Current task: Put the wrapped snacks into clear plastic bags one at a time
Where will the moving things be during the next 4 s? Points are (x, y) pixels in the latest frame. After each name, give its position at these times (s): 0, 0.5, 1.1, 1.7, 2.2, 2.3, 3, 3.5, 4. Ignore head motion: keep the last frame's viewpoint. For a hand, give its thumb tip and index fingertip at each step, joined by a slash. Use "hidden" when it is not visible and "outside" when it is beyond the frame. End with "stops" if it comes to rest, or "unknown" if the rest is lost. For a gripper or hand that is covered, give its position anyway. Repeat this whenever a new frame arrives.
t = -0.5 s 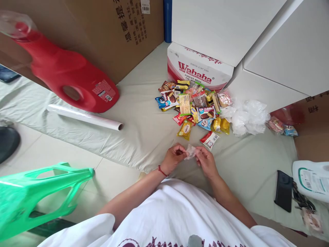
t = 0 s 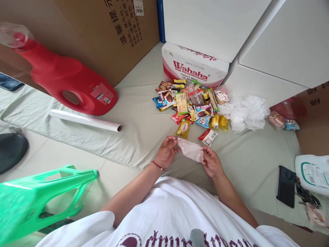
clear plastic sheet: (191, 150) (186, 147) (193, 144) (187, 145) (182, 142) (181, 142) (171, 154) (162, 153) (166, 154)
left hand: (178, 140)/(174, 142) (186, 146)/(183, 149) (188, 151)/(187, 152) (177, 143)/(174, 146) (162, 144)/(160, 145) (163, 148)/(160, 148) (155, 161)/(156, 160) (155, 142)/(154, 144) (152, 139)/(156, 146)
right hand: (201, 150)/(201, 151) (201, 152)/(203, 154) (192, 157)/(190, 158) (203, 155)/(204, 148) (214, 157)/(214, 158) (217, 156)/(217, 158) (161, 138)/(160, 138) (160, 139)/(158, 140) (159, 140)/(159, 140)

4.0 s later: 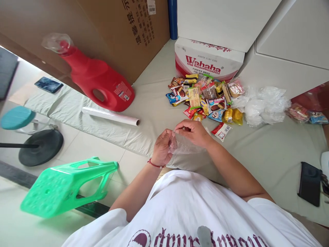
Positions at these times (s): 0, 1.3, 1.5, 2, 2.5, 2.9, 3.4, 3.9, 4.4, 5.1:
clear plastic sheet: (182, 144) (183, 146) (183, 146) (188, 149) (191, 149) (191, 149) (188, 149) (189, 149) (188, 149) (188, 152)
left hand: (171, 129)/(173, 136) (173, 136)/(175, 137) (175, 137)/(174, 139) (183, 140)/(179, 143) (187, 143)/(184, 145) (184, 140)/(184, 141) (185, 141)/(182, 143) (186, 143)/(184, 142) (184, 141)/(183, 143) (182, 142)/(182, 146)
right hand: (176, 130)/(175, 131) (176, 129)/(176, 130) (176, 128)/(176, 129) (180, 137)/(181, 140) (184, 138)/(187, 142) (186, 138)/(187, 142) (184, 140)/(186, 143) (187, 141)/(189, 145) (190, 141)/(190, 135) (189, 138)/(191, 140)

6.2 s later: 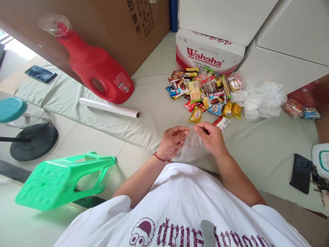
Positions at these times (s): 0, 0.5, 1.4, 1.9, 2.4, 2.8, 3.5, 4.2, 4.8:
clear plastic sheet: (192, 145) (195, 147) (207, 150) (200, 145) (201, 141) (205, 138) (202, 147) (196, 137) (200, 137)
left hand: (191, 132)/(189, 131) (191, 133)/(188, 135) (194, 137)/(192, 139) (184, 130)/(182, 134) (196, 139)/(190, 142) (194, 136)/(187, 140) (186, 132)/(183, 133) (180, 122)/(176, 128) (183, 138)/(179, 141)
right hand: (195, 128)/(193, 131) (198, 127)/(196, 123) (192, 134)/(193, 138) (200, 132)/(199, 136) (205, 128)/(205, 132) (198, 142)/(201, 145) (225, 139)/(224, 135) (216, 139)/(216, 142) (211, 137)/(213, 140)

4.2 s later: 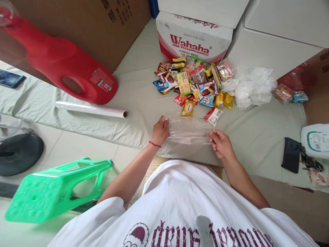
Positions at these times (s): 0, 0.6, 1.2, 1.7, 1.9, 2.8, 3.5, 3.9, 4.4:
clear plastic sheet: (189, 132) (193, 131) (198, 142) (189, 144) (191, 146) (190, 139) (192, 137) (189, 135) (186, 139)
left hand: (171, 118)/(167, 125) (175, 134)/(172, 138) (190, 134)/(189, 138) (165, 142)/(162, 135) (176, 152)/(178, 132) (168, 121)/(166, 127) (168, 123)/(164, 118) (171, 124)/(174, 121) (177, 126)/(177, 117)
right hand: (209, 132)/(209, 134) (203, 130)/(206, 133) (203, 132)/(204, 136) (212, 141)/(210, 145) (209, 140)/(207, 143) (214, 137)/(214, 139) (210, 109)/(209, 112) (182, 139)/(179, 136) (198, 125)/(193, 124)

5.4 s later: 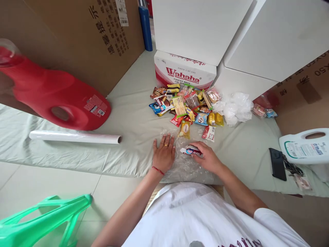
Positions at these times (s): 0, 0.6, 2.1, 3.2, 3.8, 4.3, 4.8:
chocolate pie packet: (191, 150) (183, 158) stops
chocolate pie packet: (164, 104) (164, 104) (188, 109) hidden (197, 124) stops
dark snack packet with red ends: (192, 101) (192, 101) (192, 101) (192, 101) (188, 99) (189, 112) (189, 112)
yellow-green cracker packet: (179, 106) (179, 106) (179, 111) (163, 123) stops
right hand: (191, 155)/(187, 146) (187, 164)/(185, 153) (191, 116)/(189, 105) (186, 113)/(185, 108) (192, 98)/(193, 92) (195, 103)/(198, 107) (189, 142)/(188, 138)

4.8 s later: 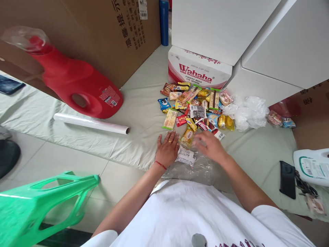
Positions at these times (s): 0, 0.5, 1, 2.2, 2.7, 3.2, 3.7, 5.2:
clear plastic sheet: (191, 163) (191, 163) (191, 163) (191, 163) (191, 163) (187, 167) (185, 155) (179, 160)
chocolate pie packet: (186, 156) (207, 142) hidden (212, 117) stops
dark snack packet with red ends: (197, 111) (197, 111) (194, 109) (182, 158) (185, 159) (185, 159) (185, 159) (180, 158)
right hand: (194, 142)/(193, 137) (208, 148)/(207, 135) (194, 117)/(195, 105) (179, 168)/(179, 147) (202, 195)/(197, 179) (210, 186)/(203, 184) (207, 150)/(206, 149) (190, 173)/(190, 177)

